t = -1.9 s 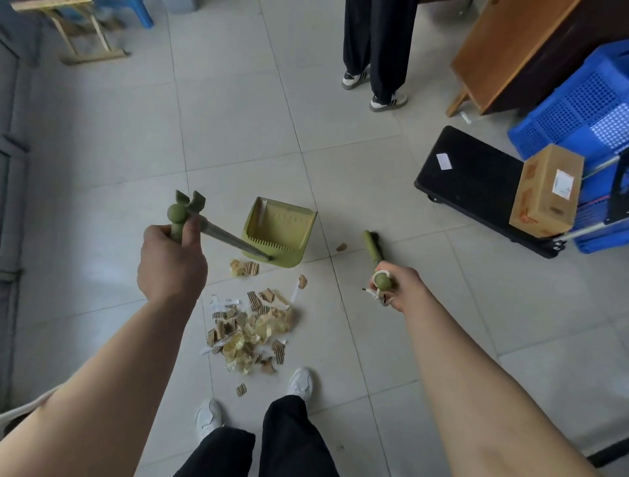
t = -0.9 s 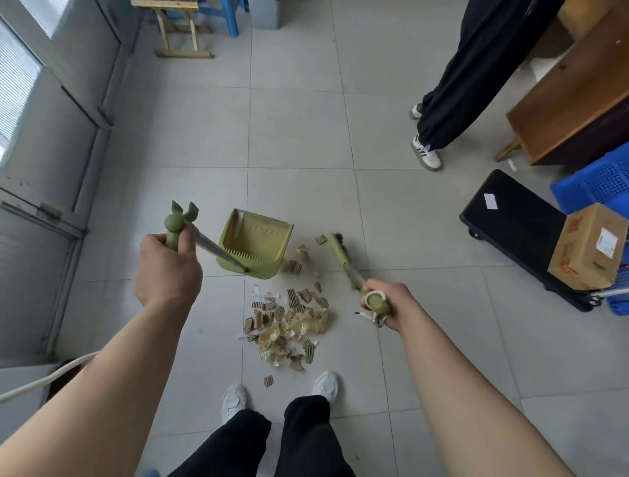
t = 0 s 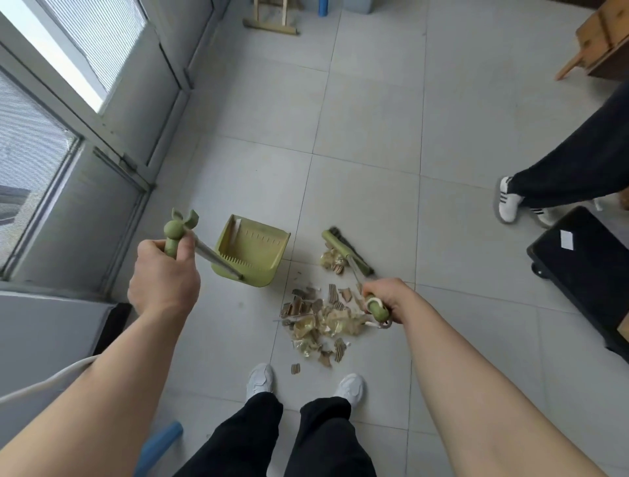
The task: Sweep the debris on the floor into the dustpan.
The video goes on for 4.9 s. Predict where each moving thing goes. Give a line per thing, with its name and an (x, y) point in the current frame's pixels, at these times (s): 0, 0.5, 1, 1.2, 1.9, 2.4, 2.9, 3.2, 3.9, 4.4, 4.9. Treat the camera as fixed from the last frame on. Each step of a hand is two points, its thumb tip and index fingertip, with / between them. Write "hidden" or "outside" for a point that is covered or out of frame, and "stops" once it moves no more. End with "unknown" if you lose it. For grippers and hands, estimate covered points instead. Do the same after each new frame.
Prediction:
green long-handled dustpan: (246, 254) (195, 268) (143, 286) (119, 300) (134, 384) outside outside outside outside outside outside
green broom with metal shaft: (354, 266) (319, 287) (267, 252) (253, 260) (281, 351) (300, 382) (200, 429) (238, 441) outside outside (360, 448)
pile of cardboard and tape scraps: (321, 318) (309, 321) (276, 323) (276, 323) (300, 368) (302, 390) (302, 390) (285, 406) outside (333, 426) (354, 413)
left hand: (184, 230)/(170, 248) (111, 243)/(102, 262) (60, 279)/(53, 297) (46, 293)/(39, 312) (24, 411)/(28, 425) outside outside outside outside outside outside
right hand: (364, 298)/(363, 297) (351, 317)/(356, 316) (278, 275)/(283, 277) (262, 291)/(274, 292) (327, 379)/(330, 375) (342, 405)/(343, 414) (240, 442)/(241, 433) (288, 471)/(292, 456) outside outside outside

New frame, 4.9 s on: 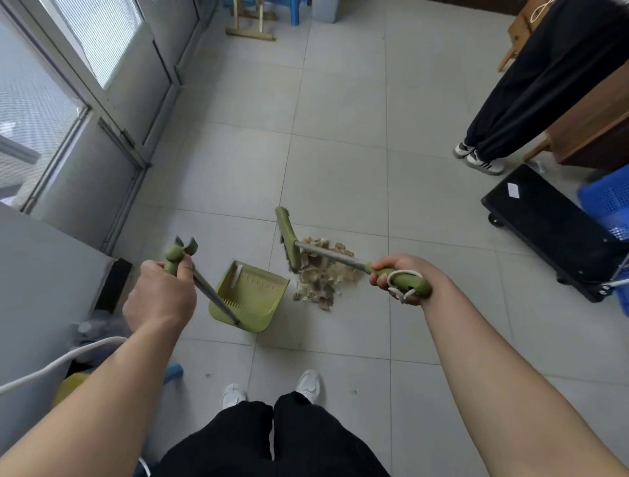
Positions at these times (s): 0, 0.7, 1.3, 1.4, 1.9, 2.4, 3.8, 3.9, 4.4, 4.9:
green long-handled dustpan: (244, 299) (274, 303) (289, 294) (288, 296) (285, 313) (280, 314) (288, 287) (288, 290) (269, 293) (253, 271)
green broom with metal shaft: (326, 254) (392, 258) (369, 292) (361, 297) (348, 315) (371, 294) (343, 274) (343, 281) (346, 255) (304, 250)
pile of cardboard and tape scraps: (325, 272) (325, 272) (317, 261) (313, 258) (298, 279) (294, 287) (292, 279) (292, 283) (277, 286) (265, 271)
left hand: (184, 256)/(165, 273) (249, 261)/(225, 273) (272, 264)/(250, 274) (272, 265)/(251, 276) (269, 271)/(249, 282) (252, 277)/(232, 292) (256, 254)/(238, 269) (257, 256)/(239, 271) (235, 264)/(218, 281) (224, 252)/(209, 266)
right hand: (372, 269)/(370, 273) (409, 283)/(412, 282) (397, 315)/(398, 317) (391, 320)/(394, 322) (388, 343)/(387, 347) (418, 313)/(414, 313) (383, 296)/(382, 301) (385, 303)/(384, 308) (390, 279)/(389, 281) (329, 276)/(333, 279)

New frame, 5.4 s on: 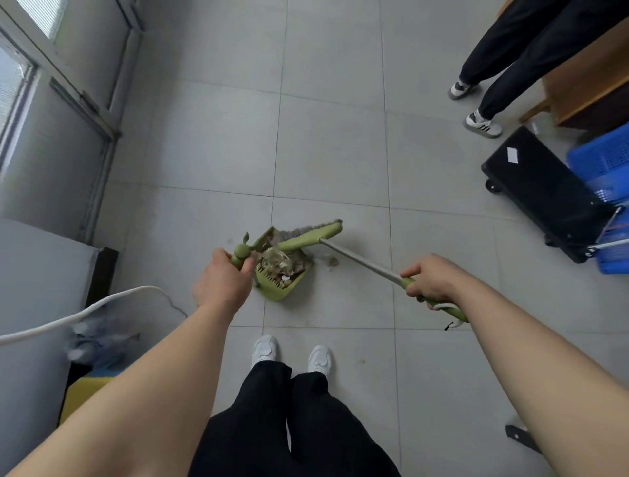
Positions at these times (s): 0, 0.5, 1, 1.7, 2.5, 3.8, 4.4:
green long-handled dustpan: (276, 268) (263, 268) (257, 273) (256, 271) (248, 279) (235, 281) (232, 288)
green broom with metal shaft: (344, 252) (350, 279) (329, 287) (319, 267) (338, 261) (298, 267) (322, 267)
pile of cardboard and tape scraps: (282, 262) (271, 264) (263, 271) (264, 266) (257, 274) (241, 277) (240, 284)
left hand: (251, 250)/(228, 265) (243, 249)/(215, 263) (237, 249)/(209, 263) (221, 253)/(201, 268) (208, 257)/(192, 269) (192, 268)/(178, 281) (186, 275)/(172, 287)
right hand: (411, 292)/(399, 277) (380, 315)/(381, 314) (378, 327)/(373, 313) (342, 297)/(343, 295) (374, 287)/(376, 289) (324, 292)/(325, 290) (355, 289)/(356, 290)

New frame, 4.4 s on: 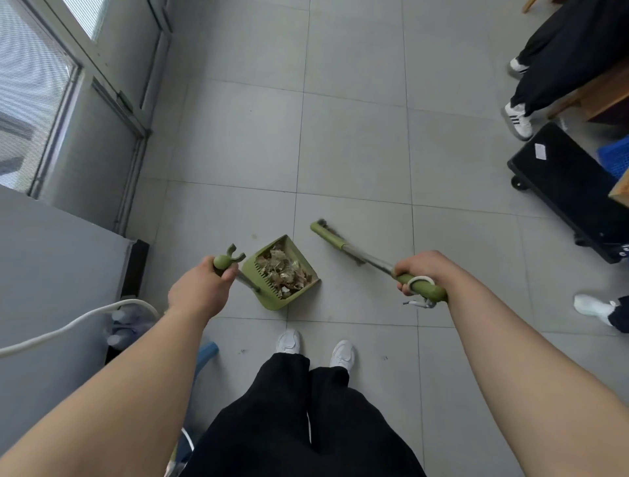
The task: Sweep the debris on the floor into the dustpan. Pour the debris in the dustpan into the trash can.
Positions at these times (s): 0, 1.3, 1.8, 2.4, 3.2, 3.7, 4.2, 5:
green long-handled dustpan: (275, 274) (283, 250) (281, 255) (341, 242) (507, 139) (518, 46) outside outside
green broom with metal shaft: (363, 256) (361, 206) (330, 255) (410, 237) (628, 111) outside outside outside
pile of cardboard and tape scraps: (283, 270) (292, 245) (288, 253) (349, 238) (517, 135) (528, 40) outside outside
left hand: (234, 261)/(219, 272) (243, 236)/(234, 246) (246, 233)/(237, 243) (295, 198)/(284, 208) (468, 68)/(447, 92) outside outside outside
right hand: (396, 277)/(397, 278) (379, 224)/(380, 220) (366, 274)/(371, 276) (462, 242)/(467, 254) outside outside outside outside

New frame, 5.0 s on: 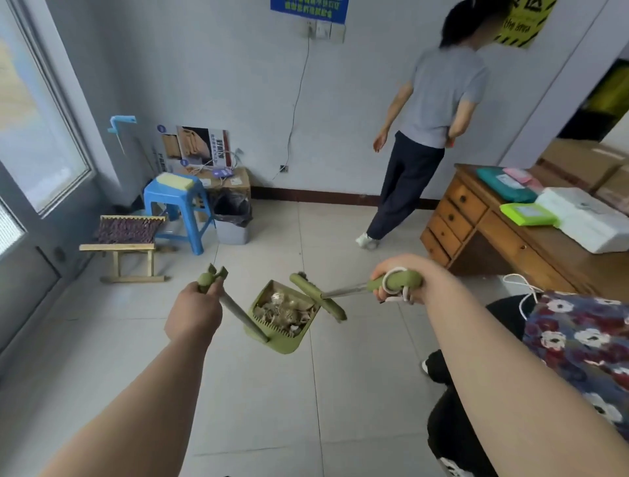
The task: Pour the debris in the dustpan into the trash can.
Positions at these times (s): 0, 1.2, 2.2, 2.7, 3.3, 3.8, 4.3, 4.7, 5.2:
green long-handled dustpan: (278, 318) (261, 156) (235, 138) (231, 139) (227, 148) (229, 145) (228, 141) (225, 136) (225, 135)
green broom with metal shaft: (338, 293) (290, 133) (254, 111) (249, 112) (246, 114) (246, 111) stops
pile of cardboard and tape scraps: (284, 312) (260, 203) (245, 182) (237, 184) (229, 193) (227, 195) (228, 194) (229, 195) (231, 199)
left hand: (215, 277)/(212, 294) (220, 133)/(221, 147) (182, 144)/(190, 153) (188, 163)/(194, 159) (194, 176)/(199, 175) (195, 175)/(199, 174) (198, 173)/(199, 169) (198, 170)/(197, 164) (194, 170)/(195, 164)
right hand: (372, 282)/(374, 287) (307, 129)/(307, 124) (269, 108)/(267, 103) (262, 108)/(262, 103) (258, 109)/(258, 106) (259, 107)/(258, 101) stops

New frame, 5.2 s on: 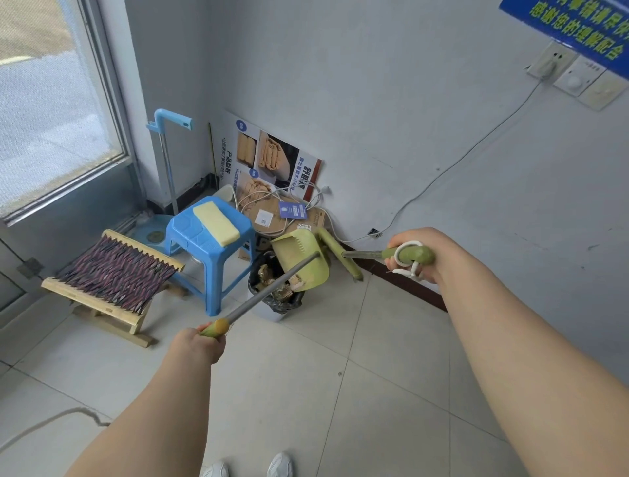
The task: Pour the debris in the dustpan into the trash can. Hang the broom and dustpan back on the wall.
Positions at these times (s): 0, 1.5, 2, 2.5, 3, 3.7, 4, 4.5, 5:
green long-handled dustpan: (298, 262) (335, 275) (394, 294) (487, 294) (511, 281) (536, 229) (556, 220) (600, 221) (619, 230)
green broom with metal shaft: (359, 255) hidden hidden (543, 287) (580, 272) (626, 211) outside outside outside
left hand: (196, 330)/(200, 329) (249, 205)/(257, 232) (400, 216)/(380, 233) (511, 229)/(491, 227) (557, 231)/(540, 226) (602, 204)/(588, 201) (623, 199)/(610, 198) outside outside

